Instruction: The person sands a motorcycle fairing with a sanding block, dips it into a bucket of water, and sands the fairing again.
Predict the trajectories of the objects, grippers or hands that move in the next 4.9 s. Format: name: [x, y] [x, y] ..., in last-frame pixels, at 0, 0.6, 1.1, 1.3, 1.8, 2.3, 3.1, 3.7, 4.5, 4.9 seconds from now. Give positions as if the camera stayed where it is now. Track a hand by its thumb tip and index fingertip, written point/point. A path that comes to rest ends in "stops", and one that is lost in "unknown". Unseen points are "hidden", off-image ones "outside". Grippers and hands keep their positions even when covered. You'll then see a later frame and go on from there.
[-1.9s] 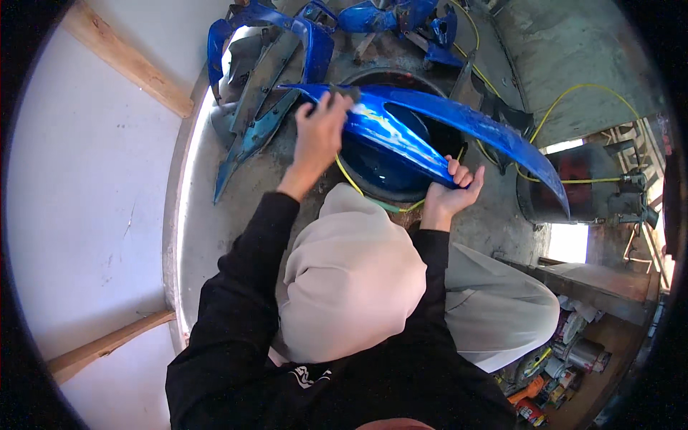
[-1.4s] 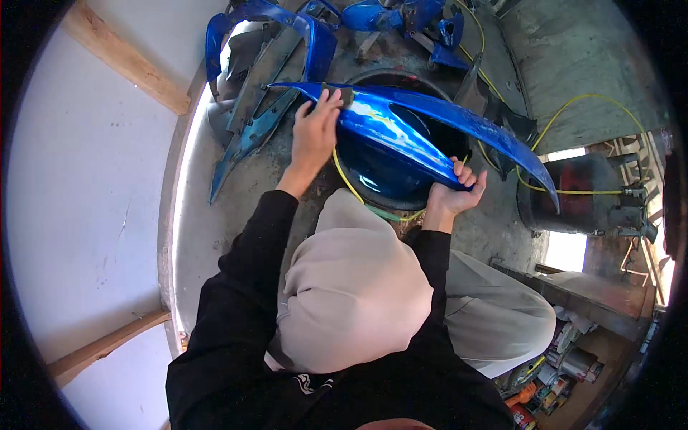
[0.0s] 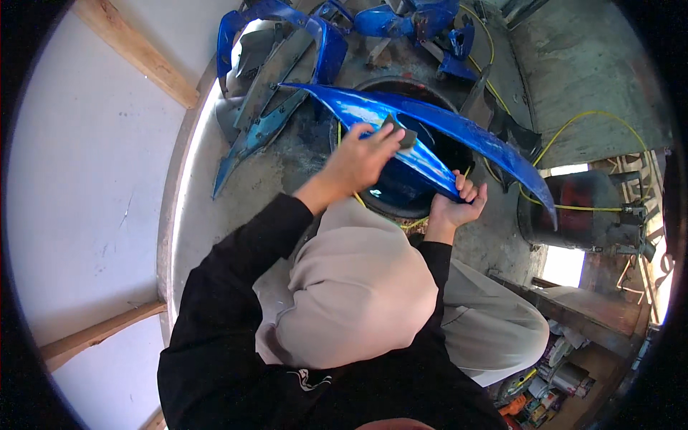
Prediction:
long glossy blue motorcycle fairing: [413, 112] [397, 133] [399, 130] [399, 130] [397, 131] [396, 130] [401, 128] [401, 128] [403, 139] [398, 135]
small dark sanding block: [401, 134] [364, 126] [381, 139] [385, 137] [354, 118] [334, 104] [347, 104] [359, 100] [372, 121] [329, 99]
left hand: [381, 139]/[392, 127] [356, 146]/[363, 132] [364, 143]/[373, 132] [365, 138]/[373, 125] [351, 132]/[355, 122] [332, 119]/[334, 110] [344, 112]/[345, 104] [358, 114]/[360, 102] [362, 132]/[368, 114] [341, 114]/[342, 101]
right hand: [486, 184]/[470, 201] [489, 186]/[470, 202] [497, 187]/[470, 189] [499, 188]/[471, 185] [498, 189]/[471, 185] [498, 188]/[471, 187] [494, 185]/[470, 196] [497, 189]/[471, 196] [498, 192]/[474, 205] [496, 189]/[473, 203]

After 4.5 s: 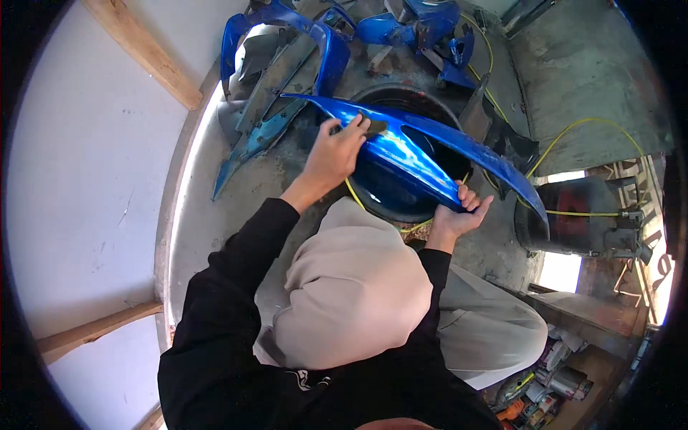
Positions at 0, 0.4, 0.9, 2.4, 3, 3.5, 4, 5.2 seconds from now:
small dark sanding block: [372, 126] [330, 103] [373, 114] [382, 105] [333, 118] [340, 100] [355, 96] [357, 99]
left hand: [362, 137]/[369, 119] [341, 119]/[343, 106] [360, 119]/[365, 104] [369, 123]/[373, 110] [333, 126]/[328, 125] [337, 107]/[333, 106] [348, 111]/[354, 96] [347, 107]/[352, 98]
right hand: [495, 197]/[471, 210] [493, 194]/[470, 208] [492, 197]/[471, 206] [493, 201]/[472, 214] [488, 198]/[467, 211] [485, 193]/[464, 207] [488, 186]/[466, 201] [482, 180]/[466, 194]

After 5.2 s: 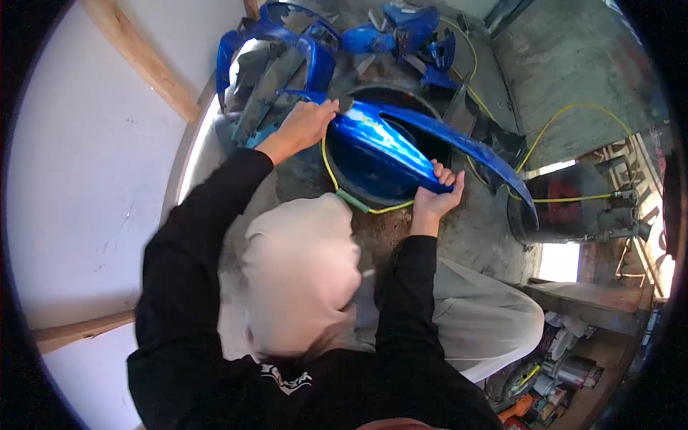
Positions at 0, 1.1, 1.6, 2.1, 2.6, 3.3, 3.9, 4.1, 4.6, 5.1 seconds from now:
long glossy blue motorcycle fairing: [385, 134] [400, 131] [392, 129] [400, 134] [393, 131] stops
small dark sanding block: [343, 104] [384, 120] [369, 111] [385, 122] [362, 110] [366, 108] [363, 107] [408, 141] [379, 120] [351, 103]
left hand: [333, 113]/[338, 104] [375, 131]/[373, 116] [368, 123]/[371, 112] [377, 125]/[378, 119] [372, 127]/[371, 117] [372, 120]/[374, 114] [366, 123]/[370, 114] [391, 143]/[394, 136] [379, 131]/[382, 127] [361, 116]/[358, 110]
right hand: [467, 172]/[451, 186] [469, 166]/[454, 165] [468, 166]/[456, 143] stops

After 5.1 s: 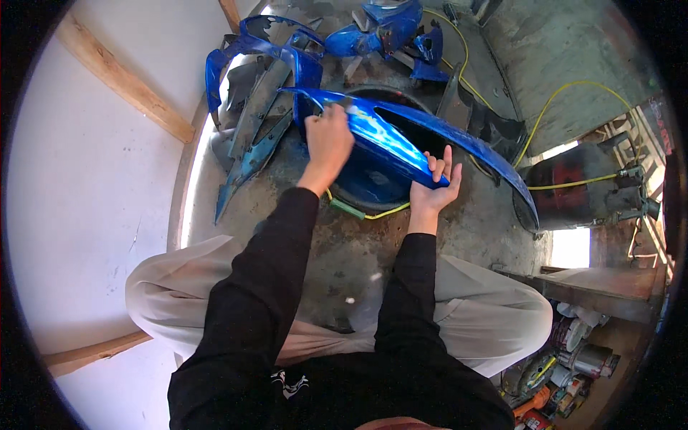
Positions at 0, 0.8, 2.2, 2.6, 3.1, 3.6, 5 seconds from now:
small dark sanding block: [340, 109] [377, 138] [360, 122] [344, 110] [387, 135] [393, 147] [406, 163]
left hand: [351, 121]/[348, 115] [369, 148]/[366, 129] [353, 128]/[359, 119] [347, 123]/[354, 115] [371, 141]/[380, 131] [376, 151]/[384, 144] [384, 157]/[401, 140]

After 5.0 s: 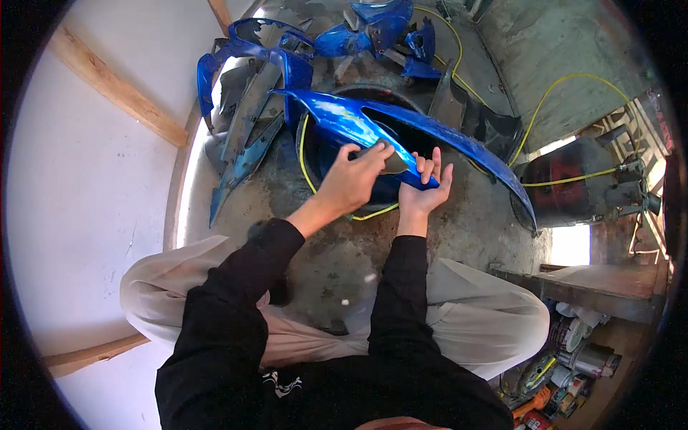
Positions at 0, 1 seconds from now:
small dark sanding block: [391, 160] [350, 107]
left hand: [369, 154]/[385, 136] [345, 120]/[349, 104]

